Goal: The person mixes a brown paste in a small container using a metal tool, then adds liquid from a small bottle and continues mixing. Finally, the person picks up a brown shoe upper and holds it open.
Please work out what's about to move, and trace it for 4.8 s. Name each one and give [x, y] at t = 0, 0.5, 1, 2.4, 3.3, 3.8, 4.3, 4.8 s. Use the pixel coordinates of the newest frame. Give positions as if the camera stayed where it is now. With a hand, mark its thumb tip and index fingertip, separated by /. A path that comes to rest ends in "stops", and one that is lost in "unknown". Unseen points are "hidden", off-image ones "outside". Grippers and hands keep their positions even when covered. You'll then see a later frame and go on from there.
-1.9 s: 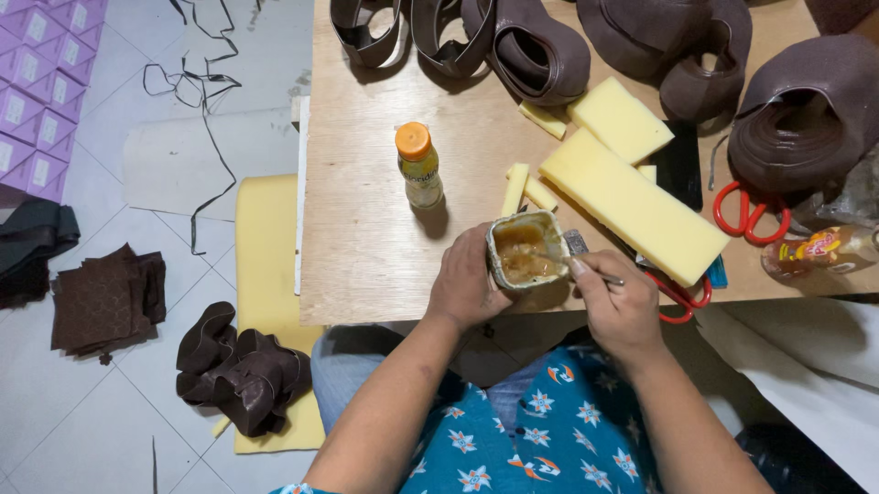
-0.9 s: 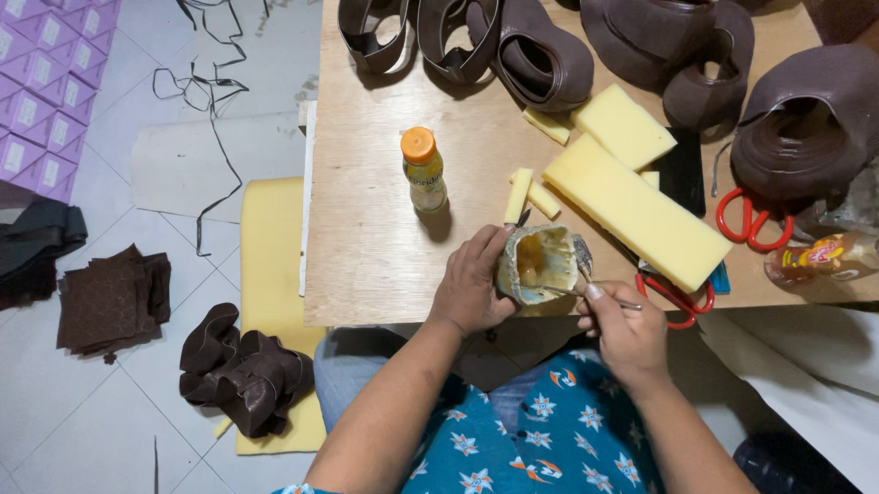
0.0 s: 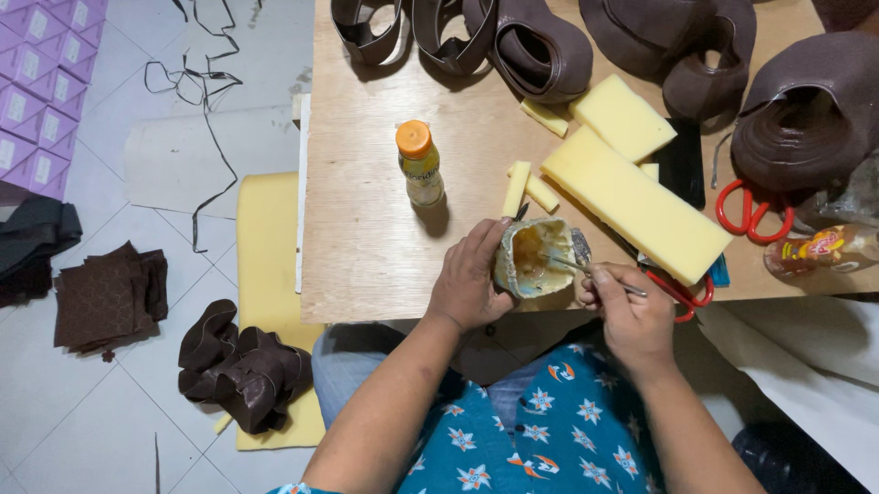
thin metal stirring tool: [595, 274] [588, 285] [585, 287] [562, 265] [589, 268] [586, 275] [582, 268] [610, 269]
right hand: [602, 277]/[589, 274] [588, 284]/[584, 282] [583, 281]/[577, 290] [562, 268]/[558, 265] [586, 264]/[583, 257] [584, 275]/[578, 272] [585, 272]/[582, 265] [614, 264]/[597, 264]

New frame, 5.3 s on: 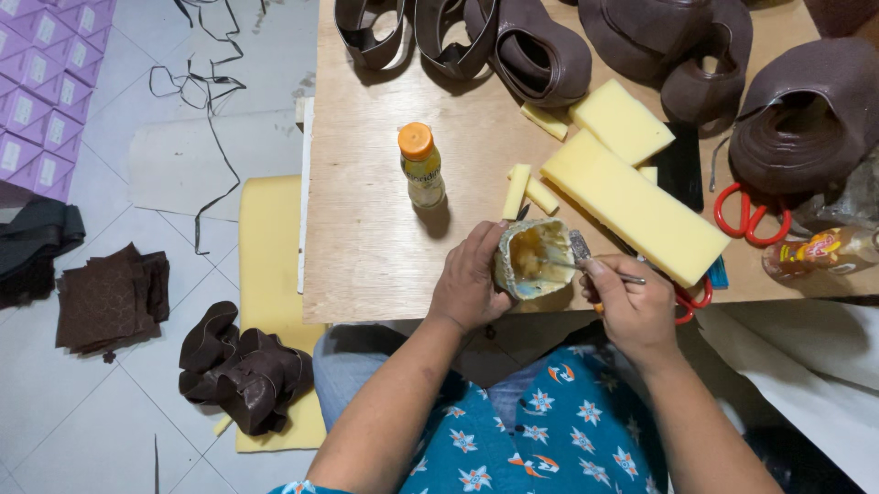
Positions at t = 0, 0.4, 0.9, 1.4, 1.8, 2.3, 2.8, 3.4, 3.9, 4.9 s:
small square container of brown paste: [534, 259] [534, 257] [533, 255] [529, 250] [528, 253] [530, 258] [532, 259] [530, 253] [529, 251] [523, 245]
thin metal stirring tool: [595, 272] [588, 269] [583, 277] [591, 284] [580, 265] [559, 272] [583, 267] [574, 285] [568, 280] [576, 236]
right hand: [594, 265]/[584, 267] [591, 268]/[580, 267] [580, 276]/[579, 279] [583, 273]/[569, 275] [583, 266]/[569, 269] [560, 272]/[554, 270] [575, 269]/[569, 266] [570, 281]/[567, 280] [571, 269]/[556, 277] [584, 227]/[572, 235]

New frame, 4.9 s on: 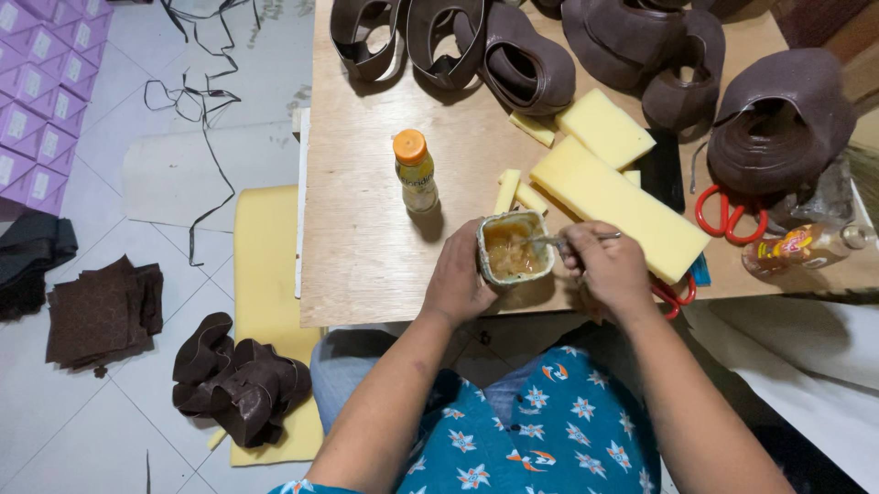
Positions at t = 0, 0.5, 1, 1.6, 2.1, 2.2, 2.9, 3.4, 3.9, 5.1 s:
small square container of brown paste: [515, 248] [509, 246] [505, 252] [510, 252] [486, 257] [485, 260] [483, 264] [476, 266] [487, 266] [490, 273]
thin metal stirring tool: [566, 239] [544, 248] [544, 255] [552, 247] [530, 277] [538, 265] [542, 277] [523, 281] [527, 266] [508, 287]
left hand: [504, 280]/[485, 222] [496, 280]/[494, 208] [495, 279]/[497, 209] [476, 282]/[471, 216] [465, 290]/[445, 227] [465, 290]/[445, 229] [455, 268]/[455, 231] [444, 233]/[485, 236] [451, 235]/[490, 242] [499, 315]/[449, 230]
right hand: [574, 229]/[562, 238] [548, 234]/[539, 242] [549, 238]/[537, 251] [556, 250]/[548, 248] [530, 269]/[524, 273] [537, 265]/[527, 265] [547, 270]/[528, 276] [528, 276]/[515, 277] [528, 274]/[523, 269] [507, 287]/[507, 286]

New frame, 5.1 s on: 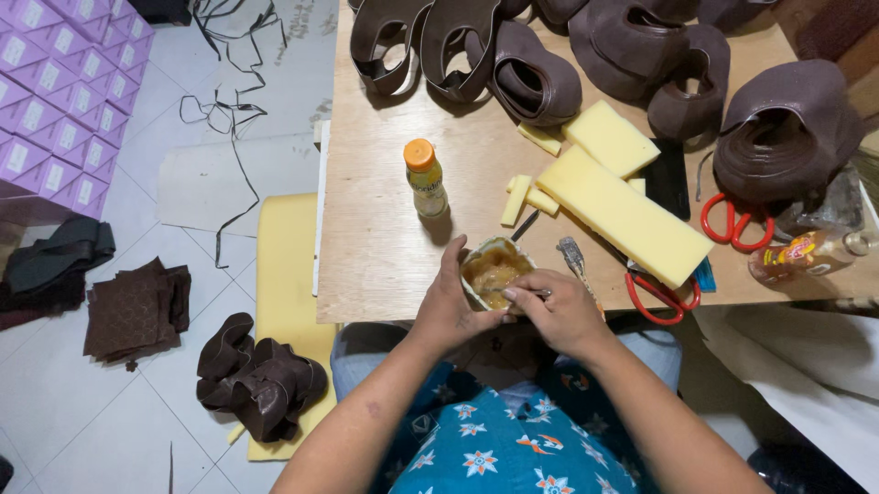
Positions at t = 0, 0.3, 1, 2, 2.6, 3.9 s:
small square container of brown paste: [496, 276] [494, 278] [493, 269] [489, 270] [484, 266] [479, 269]
thin metal stirring tool: [515, 291] [509, 291] [537, 268] [530, 287] [522, 285] [500, 264]
small plastic bottle with yellow label: [427, 185] [427, 185] [427, 185] [427, 185] [427, 185] [447, 188]
orange bottle cap: [419, 152] [419, 152] [419, 152] [419, 152] [419, 152] [466, 171]
left hand: [506, 317]/[459, 235] [504, 321]/[460, 241] [501, 310]/[463, 240] [495, 314]/[459, 243] [490, 309]/[451, 236] [465, 206]/[444, 160]
right hand: [514, 290]/[514, 290] [509, 293]/[509, 286] [542, 271]/[537, 267] [531, 281]/[522, 286] [521, 283]/[514, 289] [511, 240]/[522, 207]

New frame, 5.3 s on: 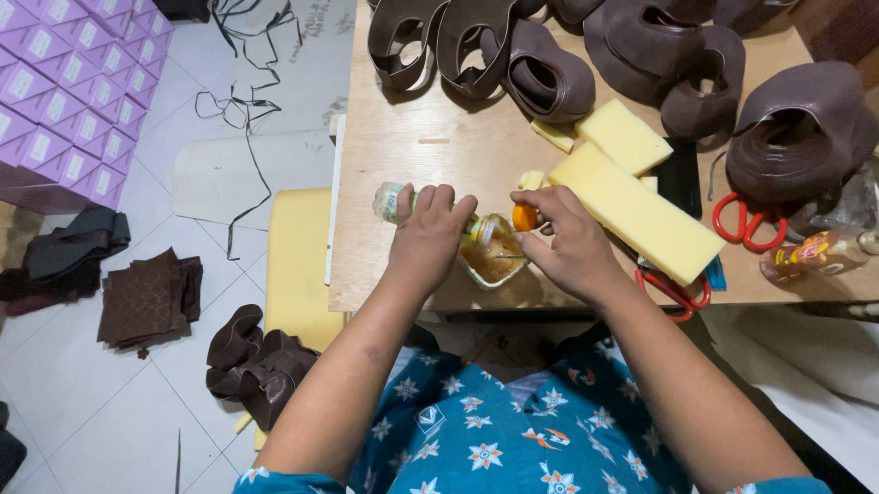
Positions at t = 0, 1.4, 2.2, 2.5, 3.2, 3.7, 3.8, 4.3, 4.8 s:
thin metal stirring tool: [511, 257] [511, 257] [511, 257] [511, 257] [511, 257] [532, 256] [529, 257] [532, 260] [530, 278]
small plastic bottle with yellow label: [429, 213] [448, 210] [444, 212] [449, 213] [447, 174] [449, 182] stops
orange bottle cap: [523, 217] [509, 215] [493, 212] [492, 207] [442, 149] stops
left hand: [452, 227]/[469, 205] [456, 230]/[466, 189] [468, 225]/[471, 189] [465, 224]/[472, 187] [481, 181]/[428, 143] [458, 218]/[414, 190] [484, 273]/[436, 224] [507, 286]/[470, 225] [498, 300]/[475, 233]
right hand: [522, 238]/[515, 197] [511, 238]/[508, 197] [480, 225]/[505, 210] [475, 213]/[508, 209] [542, 264]/[564, 236] [532, 264]/[530, 248] [528, 262]/[526, 253] [534, 268]/[527, 261] [527, 280]/[521, 279]

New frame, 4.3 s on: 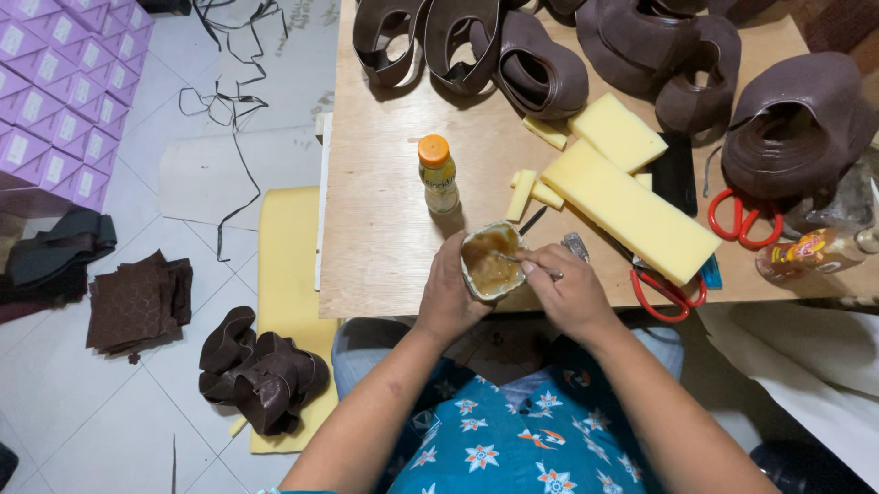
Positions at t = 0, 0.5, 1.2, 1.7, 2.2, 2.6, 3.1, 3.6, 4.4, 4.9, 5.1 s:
small square container of brown paste: [492, 262] [496, 265] [497, 265] [495, 260] [492, 258] [493, 258] [494, 259] [507, 266] stops
thin metal stirring tool: [526, 263] [524, 281] [536, 269] [520, 275] [531, 274] [528, 249] [522, 274] [545, 260] [540, 281] [544, 280] [537, 291]
left hand: [501, 287]/[462, 226] [493, 300]/[467, 234] [495, 300]/[468, 233] [496, 292]/[466, 226] [499, 294]/[462, 228] [498, 295]/[466, 227] [497, 294]/[466, 226] [503, 299]/[471, 241] stops
right hand: [529, 269]/[521, 262] [522, 281]/[515, 279] [538, 273]/[529, 268] [519, 274]/[515, 277] [529, 275]/[521, 274] [522, 254]/[519, 255] [518, 272]/[519, 270] [542, 262]/[539, 259] [541, 277]/[540, 276] [544, 277]/[538, 276] [534, 286]/[534, 287]

